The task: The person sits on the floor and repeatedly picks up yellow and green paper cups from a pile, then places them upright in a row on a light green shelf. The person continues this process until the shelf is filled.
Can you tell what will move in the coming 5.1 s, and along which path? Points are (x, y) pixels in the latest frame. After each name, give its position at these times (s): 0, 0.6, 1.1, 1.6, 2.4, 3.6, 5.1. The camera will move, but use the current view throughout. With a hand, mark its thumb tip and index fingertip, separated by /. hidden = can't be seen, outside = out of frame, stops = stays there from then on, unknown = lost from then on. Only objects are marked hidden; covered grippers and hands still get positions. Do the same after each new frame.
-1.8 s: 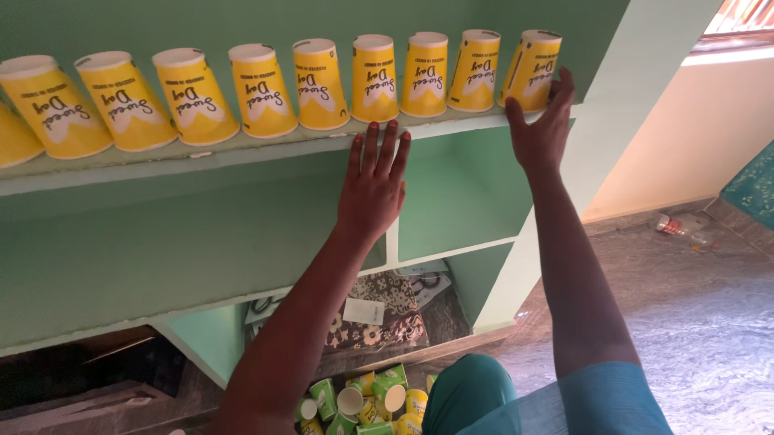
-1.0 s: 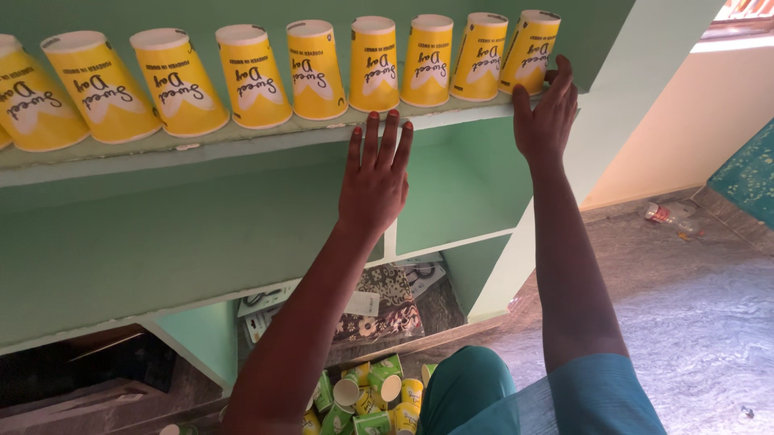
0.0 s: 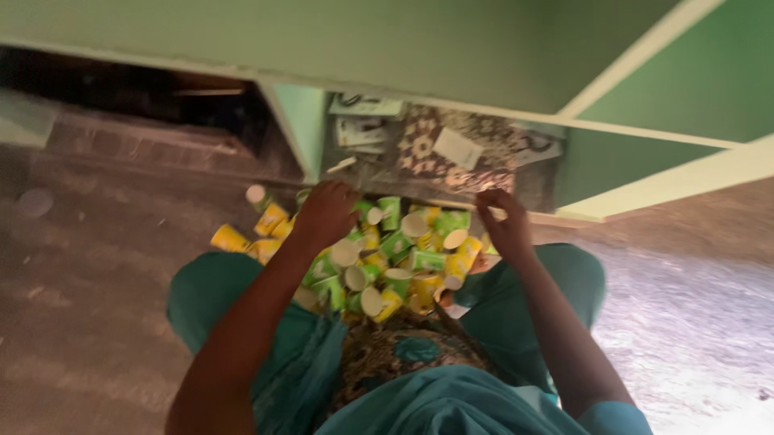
green paper cup: hidden hidden hidden (367, 206) (343, 191) (349, 219) hidden
left hand: (360, 210)/(359, 188) (345, 230)/(335, 205) (340, 231)/(330, 207) (330, 221)/(334, 187) (358, 212)/(333, 171) (360, 237)/(344, 205) (386, 218)/(363, 170)
right hand: (479, 201)/(481, 192) (381, 268)/(373, 254) (380, 260)/(372, 253) (392, 207)/(388, 215) (367, 210)/(361, 218) (394, 252)/(398, 244) (399, 203)/(394, 197)

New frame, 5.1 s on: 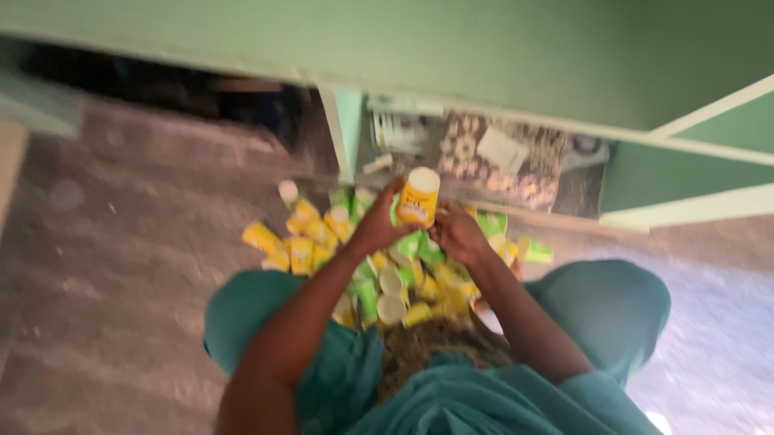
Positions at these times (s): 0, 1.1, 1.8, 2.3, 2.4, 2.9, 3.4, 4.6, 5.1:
yellow paper cup: (418, 198) outside hidden outside outside outside stops
left hand: (423, 226)/(400, 176) outside unknown
right hand: (435, 210)/(430, 204) outside outside outside outside outside outside (457, 239)/(464, 226) (448, 233)/(465, 212)

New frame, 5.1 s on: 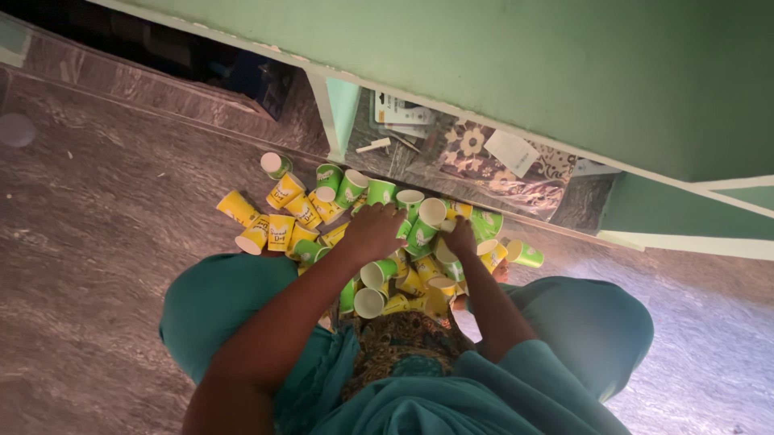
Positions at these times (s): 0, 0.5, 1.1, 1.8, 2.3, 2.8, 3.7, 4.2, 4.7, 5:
yellow paper cup: (452, 217) (444, 217) (408, 209) hidden hidden hidden hidden hidden hidden hidden
left hand: (404, 246)/(402, 212) (428, 245)/(421, 197) (413, 224)/(380, 176) unknown
right hand: (436, 229)/(457, 208) (461, 194)/(465, 198) (427, 179)/(456, 158) outside outside outside outside (447, 242)/(452, 227) (440, 286)/(448, 260) (439, 271)/(438, 265)

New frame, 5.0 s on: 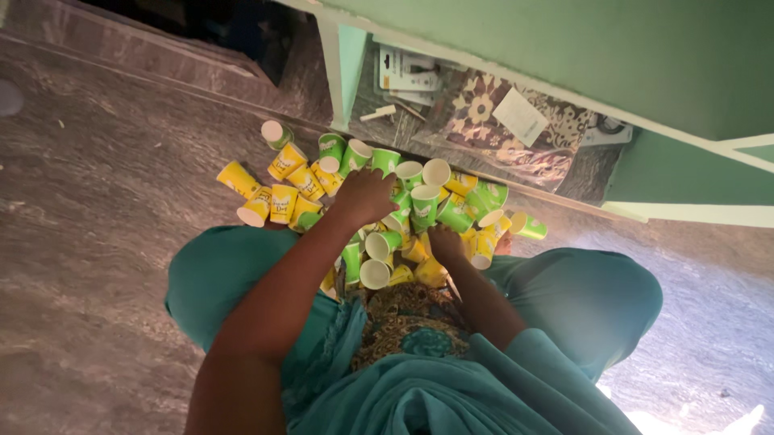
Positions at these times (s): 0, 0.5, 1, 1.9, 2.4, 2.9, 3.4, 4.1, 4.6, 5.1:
yellow paper cup: hidden (420, 195) (420, 168) hidden hidden hidden hidden hidden hidden hidden
left hand: (395, 209)/(391, 177) (402, 209)/(375, 204) (421, 170)/(412, 143) (385, 3)/outside unknown
right hand: (434, 237)/(433, 231) (439, 190)/(440, 186) (425, 169)/(415, 164) outside outside outside outside outside outside outside

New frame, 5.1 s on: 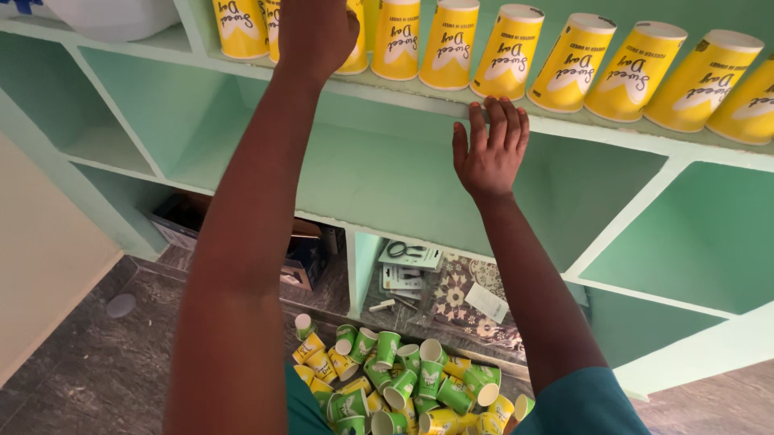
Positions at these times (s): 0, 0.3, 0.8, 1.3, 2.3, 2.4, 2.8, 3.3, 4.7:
yellow paper cup: hidden hidden hidden hidden (416, 387) (411, 365) (412, 316) (404, 299) (402, 46)
right hand: (461, 123)/(476, 103) (461, 124)/(476, 104) (446, 178)/(458, 149) (421, 355)/(423, 343) (417, 383)/(422, 366) (419, 359)/(422, 349) (429, 308)/(431, 303) (417, 291)/(434, 274) (509, 135)/(535, 112)

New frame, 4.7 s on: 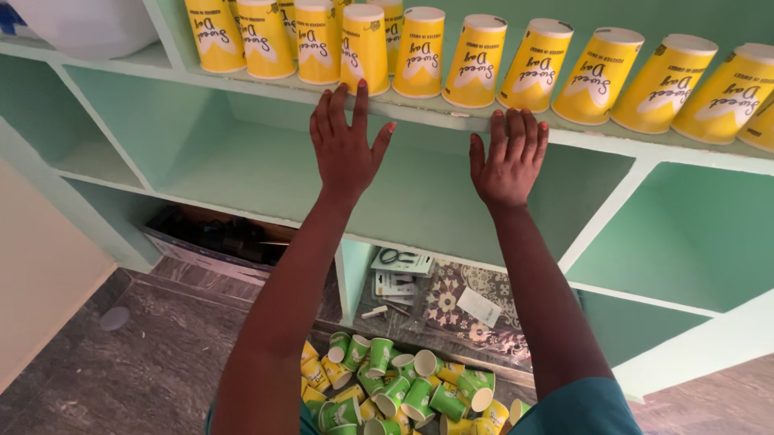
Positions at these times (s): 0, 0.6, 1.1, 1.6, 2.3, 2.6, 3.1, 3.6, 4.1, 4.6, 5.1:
yellow paper cup: hidden hidden hidden hidden hidden hidden (402, 395) (414, 334) (412, 332) (414, 316) (392, 175)
left hand: (392, 124)/(361, 83) (394, 129)/(369, 87) (393, 249)/(382, 217) (376, 347)/(373, 326) (376, 343)/(372, 322) (376, 344)/(373, 324) (376, 343)/(371, 324) (394, 360)/(396, 314) (401, 365)/(399, 313) (414, 348)/(401, 292) (407, 215)/(362, 158)
right hand: (476, 135)/(498, 113) (477, 135)/(500, 111) (454, 236)/(468, 215) (416, 387)/(415, 381) (403, 403)/(398, 380) (399, 409)/(390, 390) (408, 387)/(407, 386) (429, 340)/(421, 339) (423, 334)/(413, 336) (434, 317)/(422, 318) (530, 198)/(550, 183)

